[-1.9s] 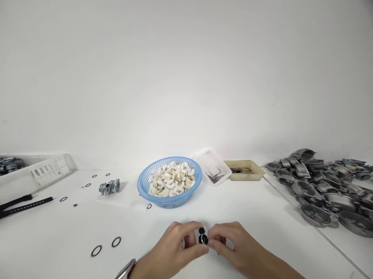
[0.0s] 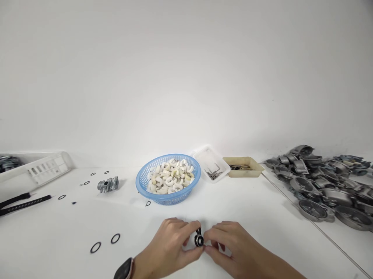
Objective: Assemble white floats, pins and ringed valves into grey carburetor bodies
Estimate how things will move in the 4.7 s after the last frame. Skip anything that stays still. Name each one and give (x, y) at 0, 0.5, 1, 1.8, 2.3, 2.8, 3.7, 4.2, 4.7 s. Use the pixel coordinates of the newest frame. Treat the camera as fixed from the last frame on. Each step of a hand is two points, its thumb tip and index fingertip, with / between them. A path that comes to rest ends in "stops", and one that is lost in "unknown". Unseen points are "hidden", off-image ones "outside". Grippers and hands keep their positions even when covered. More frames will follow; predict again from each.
right hand: (211, 245)/(213, 254) (211, 240)/(209, 248) (211, 242)/(210, 247) (210, 244)/(211, 250) (211, 244)/(210, 248) (211, 245)/(211, 250) stops

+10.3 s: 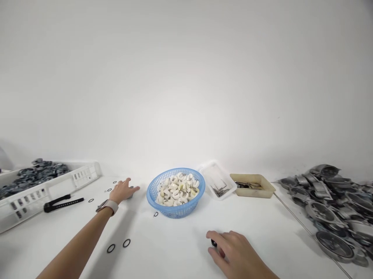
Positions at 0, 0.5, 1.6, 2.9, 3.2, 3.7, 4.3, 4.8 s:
grey carburetor body: (133, 187) (136, 182) (208, 257) (204, 259) (201, 257) (205, 253) (212, 255) (210, 253)
left hand: (137, 182)/(132, 180) (140, 173)/(132, 169) (176, 190)/(182, 188) (179, 188)/(181, 182) (183, 189)/(184, 184) (189, 188)/(187, 186) (204, 238)/(205, 241) (209, 252)/(204, 246)
right hand: (215, 247)/(208, 243) (215, 243)/(209, 243) outside/(200, 240) outside/(196, 242) outside/(196, 241) (198, 278)/(200, 233) (208, 269)/(222, 253) (209, 278)/(222, 253)

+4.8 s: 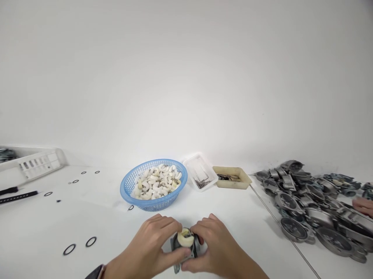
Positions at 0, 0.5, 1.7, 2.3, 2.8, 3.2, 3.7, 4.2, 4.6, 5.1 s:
white plastic float: (185, 239) (185, 237) (179, 247) (184, 247) (185, 245) (185, 245) (182, 245) (180, 243) stops
thin metal pin: hidden hidden hidden hidden hidden (201, 181) (197, 197) (184, 229) (186, 228) (189, 230)
left hand: (183, 247)/(179, 241) (185, 243)/(184, 240) (185, 253)/(180, 246) (191, 258)/(183, 246) (192, 273)/(176, 243) (191, 269)/(182, 238) (186, 265)/(182, 239) (183, 254)/(183, 240) (182, 251)/(182, 241) (182, 250)/(187, 237)
right hand: (182, 272)/(197, 246) (183, 267)/(198, 247) (178, 261)/(194, 249) (191, 213)/(199, 212) (196, 186)/(198, 182) (199, 180)/(200, 177) (195, 191)/(194, 183) (183, 225)/(189, 222) (187, 227)/(191, 220) (189, 231)/(190, 217)

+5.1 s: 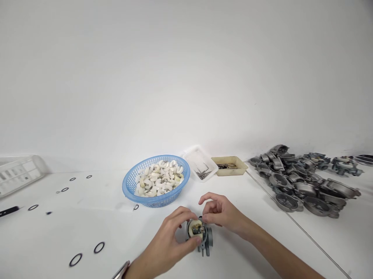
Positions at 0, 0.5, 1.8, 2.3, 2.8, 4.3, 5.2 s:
left hand: (199, 236)/(201, 224) (200, 237)/(201, 225) (199, 236)/(198, 225) (199, 235)/(199, 224) (198, 237)/(199, 225) (190, 222)/(188, 220) (212, 263)/(203, 253)
right hand: (202, 218)/(200, 206) (198, 219)/(201, 218) (206, 218)/(198, 213) (210, 228)/(196, 215) (210, 238)/(194, 217) (203, 261)/(187, 215) unknown

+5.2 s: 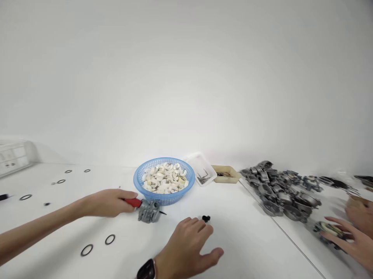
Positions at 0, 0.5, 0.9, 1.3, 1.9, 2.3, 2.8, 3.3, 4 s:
grey carburetor body: (149, 212) (149, 212) (149, 212) (196, 209) (202, 214) (205, 233) stops
left hand: (222, 249)/(213, 242) (209, 228)/(204, 224) (223, 262)/(203, 246) (216, 250)/(203, 243) (203, 228)/(197, 204) (208, 249)/(202, 230) (216, 257)/(205, 232) (216, 257)/(208, 230) (214, 253)/(205, 232)

